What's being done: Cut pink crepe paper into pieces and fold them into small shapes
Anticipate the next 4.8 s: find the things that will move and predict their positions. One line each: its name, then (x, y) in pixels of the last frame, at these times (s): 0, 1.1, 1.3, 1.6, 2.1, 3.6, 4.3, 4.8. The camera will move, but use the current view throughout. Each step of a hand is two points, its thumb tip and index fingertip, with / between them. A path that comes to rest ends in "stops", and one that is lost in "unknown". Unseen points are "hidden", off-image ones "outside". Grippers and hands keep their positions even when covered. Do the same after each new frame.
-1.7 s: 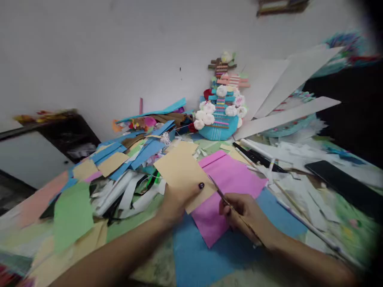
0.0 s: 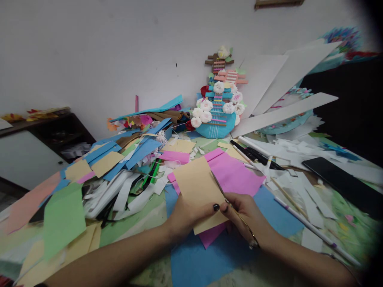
beige rectangular card: (200, 190) (192, 194) (189, 191) (200, 199) (208, 209) (216, 222) (189, 180) (198, 183)
gold-handled scissors: (236, 215) (235, 211) (232, 212) (238, 222) (243, 228) (234, 213) (237, 196) (239, 195)
left hand: (218, 204)/(215, 190) (191, 172)/(188, 169) (189, 171)/(185, 169) (197, 179)/(193, 177) (204, 185)/(200, 186) (212, 195)/(208, 195) (183, 164)/(181, 162) (175, 164)/(191, 174)
right hand: (215, 204)/(223, 218) (218, 210)/(220, 221) (218, 218)/(220, 224) (221, 216)/(219, 223) (217, 211)/(213, 216) (215, 205)/(216, 214) (224, 183)/(218, 192) (221, 190)/(222, 195)

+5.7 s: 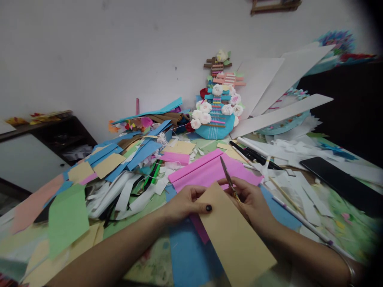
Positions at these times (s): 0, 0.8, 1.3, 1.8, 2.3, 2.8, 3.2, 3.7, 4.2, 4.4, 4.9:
beige rectangular card: (233, 235) (200, 197) (200, 201) (200, 204) (204, 210) (205, 211) (209, 218) (213, 225) (215, 228) stops
gold-handled scissors: (235, 194) (236, 213) (234, 214) (235, 217) (236, 218) (236, 220) (235, 219) stops
left hand: (216, 208)/(220, 202) (186, 173)/(187, 182) (189, 177)/(187, 184) (190, 178)/(188, 186) (192, 182)/(190, 189) (194, 182)/(191, 189) (199, 186)/(196, 194) (201, 189)/(199, 197) (202, 191)/(201, 200) stops
right hand: (220, 196)/(218, 188) (227, 220)/(223, 220) (230, 228)/(221, 223) (219, 224)/(216, 221) (225, 227)/(216, 222) (228, 226)/(220, 225) unknown

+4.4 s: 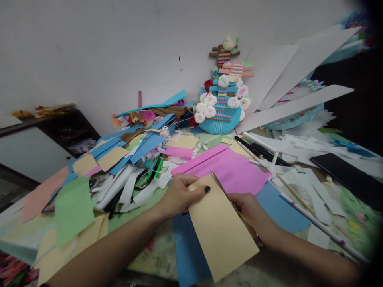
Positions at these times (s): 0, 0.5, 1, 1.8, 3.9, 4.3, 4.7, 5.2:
beige rectangular card: (221, 226) (221, 226) (215, 201) (210, 162) (267, 126) (249, 155) (230, 183) (215, 212)
gold-handled scissors: (240, 215) (240, 215) (244, 188) (266, 155) (293, 161) stops
pink crepe paper sheet: (230, 175) (230, 175) (230, 175) (230, 175) hidden (216, 178) (226, 198) (218, 180)
left hand: (209, 187)/(207, 197) (209, 187)/(206, 196) (200, 174)/(199, 185) (200, 170)/(200, 161) unknown
right hand: (219, 216)/(213, 215) (221, 213)/(220, 219) (229, 186)/(232, 193) (268, 149)/(265, 151) (289, 135)/(280, 134) unknown

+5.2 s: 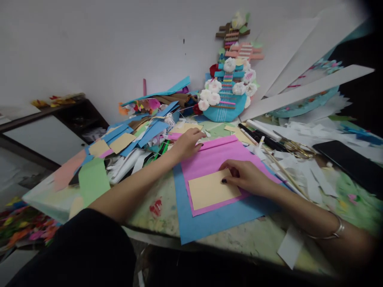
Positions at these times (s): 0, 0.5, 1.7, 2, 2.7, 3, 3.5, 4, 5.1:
left hand: (202, 146)/(207, 140) (184, 216)/(191, 199) (187, 214)/(195, 207) (187, 215)/(194, 208) (187, 215)/(194, 208) (186, 216)/(194, 208) (186, 216)/(194, 207) (188, 216)/(195, 208) (205, 211)/(219, 199)

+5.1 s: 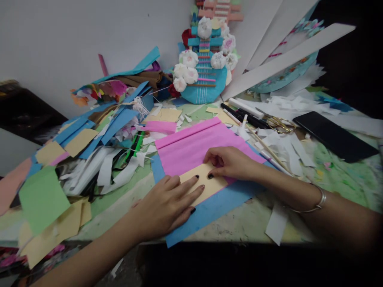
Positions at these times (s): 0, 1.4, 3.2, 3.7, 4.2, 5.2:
beige rectangular card: (202, 182) (197, 181) (200, 176) (199, 185) (205, 210) (191, 186)
pink crepe paper sheet: (199, 153) (199, 153) (199, 153) (199, 154) (197, 175) (203, 192)
left hand: (191, 206)/(205, 190) (198, 207)/(206, 184) (203, 193)/(203, 195) (196, 214)/(199, 192) (175, 229)/(185, 224) (170, 200)/(174, 197)

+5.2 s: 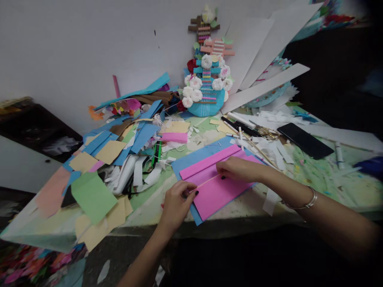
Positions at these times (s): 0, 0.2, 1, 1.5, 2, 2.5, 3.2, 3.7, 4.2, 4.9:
pink crepe paper sheet: (215, 186) (216, 186) (217, 187) (227, 177) (225, 174) (219, 172) (208, 161) (211, 173) (210, 175) (208, 177)
left hand: (195, 191)/(197, 190) (194, 190)/(198, 190) (194, 192)/(201, 191) (198, 178)/(201, 172) (195, 161)/(195, 159) (187, 147)/(187, 143) (194, 154)/(206, 176) (191, 168)/(193, 161) (181, 177)/(189, 171) (184, 176)/(189, 170)
right hand: (225, 173)/(224, 177) (225, 174)/(225, 179) (219, 188)/(217, 190) (224, 205)/(216, 200) (222, 202)/(215, 199) (222, 201)/(215, 201) (217, 178)/(207, 184) (207, 164)/(198, 165) (207, 167)/(198, 170) (206, 168)/(194, 170)

